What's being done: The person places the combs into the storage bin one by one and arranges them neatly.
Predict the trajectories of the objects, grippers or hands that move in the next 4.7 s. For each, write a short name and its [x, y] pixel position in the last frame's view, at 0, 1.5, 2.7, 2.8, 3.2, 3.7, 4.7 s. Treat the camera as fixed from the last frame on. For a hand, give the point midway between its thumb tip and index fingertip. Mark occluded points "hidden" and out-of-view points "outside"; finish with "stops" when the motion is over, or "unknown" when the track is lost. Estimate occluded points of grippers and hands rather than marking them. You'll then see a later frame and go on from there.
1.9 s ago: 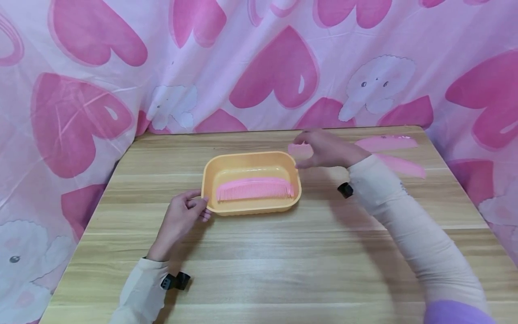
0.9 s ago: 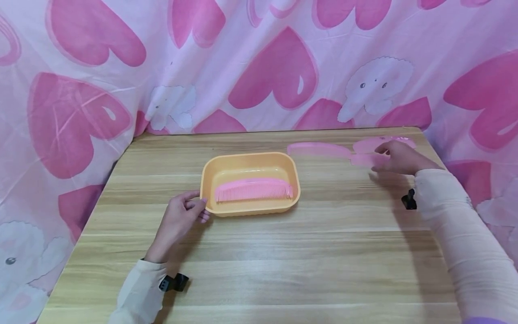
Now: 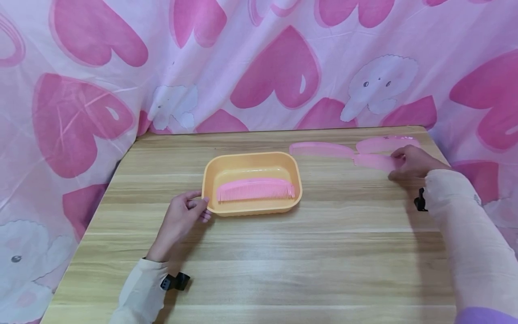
pink comb: [388, 163] [385, 164] [317, 153] [310, 154] [283, 162] [262, 175] [254, 189]
right hand: [395, 168] [391, 166] [323, 155] [316, 155] [291, 165] [270, 178] [261, 192]

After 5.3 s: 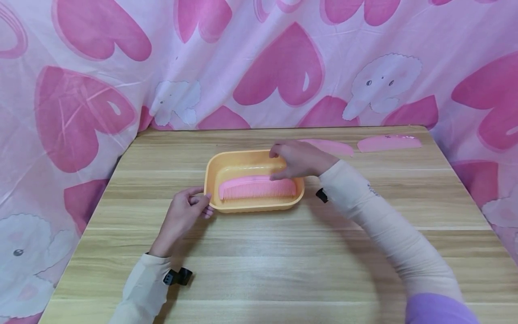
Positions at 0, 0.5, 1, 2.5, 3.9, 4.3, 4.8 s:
pink comb: [324, 147] [324, 147] [324, 147] [322, 149] [322, 145] [317, 142] [295, 147]
right hand: [272, 170] [302, 156] [324, 153] [329, 156] [332, 151] [327, 148] [308, 152]

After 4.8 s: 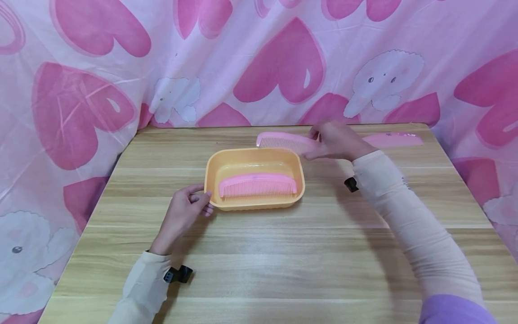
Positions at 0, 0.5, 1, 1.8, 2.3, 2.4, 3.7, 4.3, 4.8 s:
pink comb: [296, 144] [272, 158] [259, 171] [259, 183] [263, 180] stops
right hand: [309, 150] [285, 161] [271, 175] [269, 185] [280, 170] [289, 162] [391, 143] [389, 145] [386, 149]

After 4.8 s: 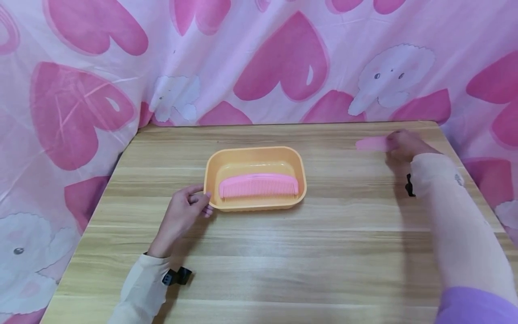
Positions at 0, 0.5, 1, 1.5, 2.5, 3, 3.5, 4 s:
pink comb: [388, 144] [379, 153] [369, 159] [355, 166] [346, 157] [332, 149] [304, 159] hidden
orange plastic storage bin: [255, 179] [255, 179] [255, 179] [255, 179] [257, 178] [268, 176] [282, 174] hidden
left hand: [209, 192] [208, 192] [208, 192] [208, 192] [210, 191] [222, 187] [236, 184] unknown
right hand: [393, 149] [386, 160] [376, 163] [361, 171] [355, 159] [342, 150] [312, 161] unknown

